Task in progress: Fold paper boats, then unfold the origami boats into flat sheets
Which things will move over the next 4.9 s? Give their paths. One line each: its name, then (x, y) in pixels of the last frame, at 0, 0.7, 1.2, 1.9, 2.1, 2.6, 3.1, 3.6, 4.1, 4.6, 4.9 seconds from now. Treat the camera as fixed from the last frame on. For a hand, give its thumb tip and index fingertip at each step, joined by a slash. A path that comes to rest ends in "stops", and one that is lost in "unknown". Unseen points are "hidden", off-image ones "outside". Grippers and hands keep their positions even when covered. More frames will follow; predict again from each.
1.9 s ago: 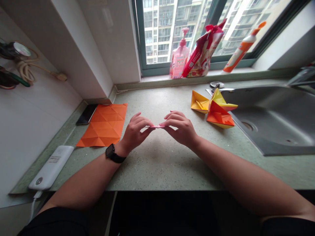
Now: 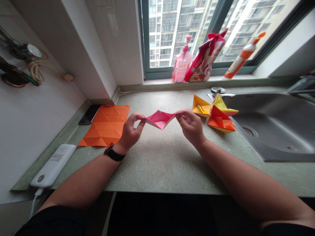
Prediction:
pink origami boat: (160, 119) (161, 114) (155, 124) (160, 128) (160, 127) (158, 135) (158, 139) (158, 136) (158, 136) (158, 133) (158, 133)
left hand: (145, 119)/(144, 120) (152, 127)/(143, 110) (151, 132)/(153, 128) (156, 131)/(155, 128) (155, 129)/(154, 133) (155, 130)/(155, 134) (156, 132)/(160, 129) (159, 141)/(161, 130) (157, 148)/(158, 127) (150, 126)/(152, 123) (155, 135)/(159, 129)
right hand: (176, 114)/(174, 116) (179, 113)/(176, 113) (169, 122)/(165, 123) (164, 128)/(163, 130) (164, 127)/(163, 126) (164, 127)/(161, 123) (160, 133)/(158, 131) (160, 139)/(157, 130) (159, 146)/(156, 128) (161, 136)/(159, 123) (161, 132)/(158, 121)

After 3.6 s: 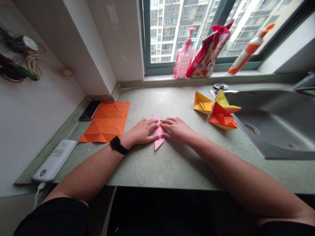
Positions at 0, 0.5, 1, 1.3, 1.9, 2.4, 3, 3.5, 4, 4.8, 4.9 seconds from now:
pink origami boat: (158, 133) (159, 133) (158, 130) (159, 130) (161, 128) (161, 128) (164, 128) (162, 126) (164, 125) (246, 82) (257, 86)
left hand: (159, 138)/(161, 127) (157, 144)/(159, 124) (150, 123)/(153, 120) (155, 132)/(159, 126) (153, 131)/(155, 127) (152, 131)/(158, 129) (152, 128)/(158, 128) (147, 129)/(155, 133) (147, 129)/(157, 132) (178, 132)/(182, 131) (192, 129)/(194, 129)
right hand: (161, 136)/(157, 127) (160, 143)/(156, 125) (161, 133)/(159, 120) (162, 129)/(159, 118) (168, 127)/(164, 119) (167, 129)/(165, 122) (167, 124)/(168, 119) (164, 126)/(166, 128) (165, 125)/(165, 128) (251, 81)/(244, 88) (261, 85)/(252, 89)

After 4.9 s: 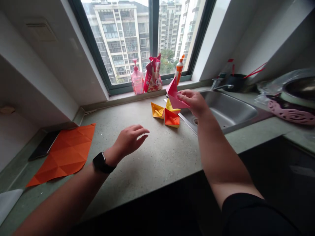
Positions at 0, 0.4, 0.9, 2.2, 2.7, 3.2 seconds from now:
pink origami boat: (176, 96) (179, 104) (175, 109) (173, 112) (175, 113) (177, 113)
left hand: (146, 135)/(148, 135) (168, 127)/(170, 123) (173, 126)/(175, 125) (171, 124)/(179, 124) (174, 123)/(178, 123) (170, 125)/(174, 124)
right hand: (175, 95)/(176, 98) (179, 104)/(180, 105) (176, 110)/(176, 111) (177, 113)/(179, 116) stops

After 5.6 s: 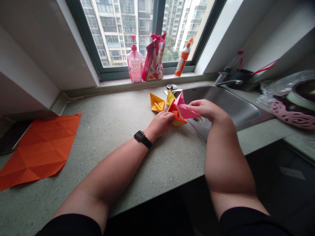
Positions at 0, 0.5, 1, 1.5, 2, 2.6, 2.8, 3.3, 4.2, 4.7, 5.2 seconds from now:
pink origami boat: (184, 108) (184, 109) (185, 111) (185, 111) (185, 111) (183, 112) (183, 112) (176, 113) (170, 111) stops
left hand: (172, 120)/(175, 122) (172, 120)/(175, 122) (173, 122)/(175, 124) (173, 123)/(176, 124) (174, 121)/(176, 124) (175, 121)/(178, 124) (174, 122)/(178, 123) (172, 122)/(174, 117) (166, 119)/(170, 121) (165, 119)/(165, 121) (142, 110)/(137, 122)
right hand: (180, 107)/(186, 111) (178, 108)/(185, 112) (180, 111)/(189, 114) (180, 111)/(189, 115) (180, 111)/(187, 114) (179, 112)/(185, 114) (179, 112)/(185, 115) (174, 116)/(182, 120) (173, 112)/(175, 116) (181, 94)/(180, 101) (171, 87)/(169, 95)

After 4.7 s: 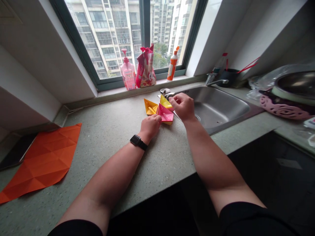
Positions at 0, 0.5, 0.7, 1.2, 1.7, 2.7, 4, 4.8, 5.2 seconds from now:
creased orange paper sheet: (47, 159) (47, 159) (47, 159) (53, 158) (72, 153) (118, 139) (121, 141) (124, 139) (123, 138)
left hand: (159, 122)/(160, 124) (134, 115)/(131, 126) (94, 135)/(96, 135) (55, 187)/(56, 175) (92, 167)/(91, 170) (132, 182)/(142, 160) (131, 187)/(142, 161) (131, 190)/(141, 162) (131, 185)/(142, 159)
right hand: (171, 98)/(171, 104) (158, 94)/(157, 100) (120, 107)/(124, 113) (111, 138)/(113, 141) (115, 132)/(115, 135) (117, 140)/(113, 140) (107, 136)/(102, 133) (112, 119)/(117, 111) (126, 130)/(125, 123)

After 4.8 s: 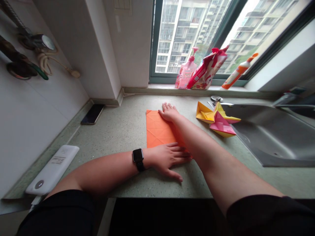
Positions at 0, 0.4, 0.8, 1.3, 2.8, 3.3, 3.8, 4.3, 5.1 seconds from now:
left hand: (182, 183)/(193, 162) (183, 179)/(194, 159) (160, 144)/(156, 130) (156, 164)/(160, 150) (144, 123)/(142, 123) (145, 123)/(141, 124) (146, 124)/(144, 116) (151, 127)/(154, 121) (162, 142)/(162, 130)
right hand: (159, 111)/(163, 104) (172, 125)/(170, 118) (171, 125)/(169, 118) (173, 125)/(170, 121) (188, 151)/(172, 137) (183, 135)/(177, 135) (178, 125)/(176, 122) (175, 125)/(170, 118) (160, 143)/(159, 127)

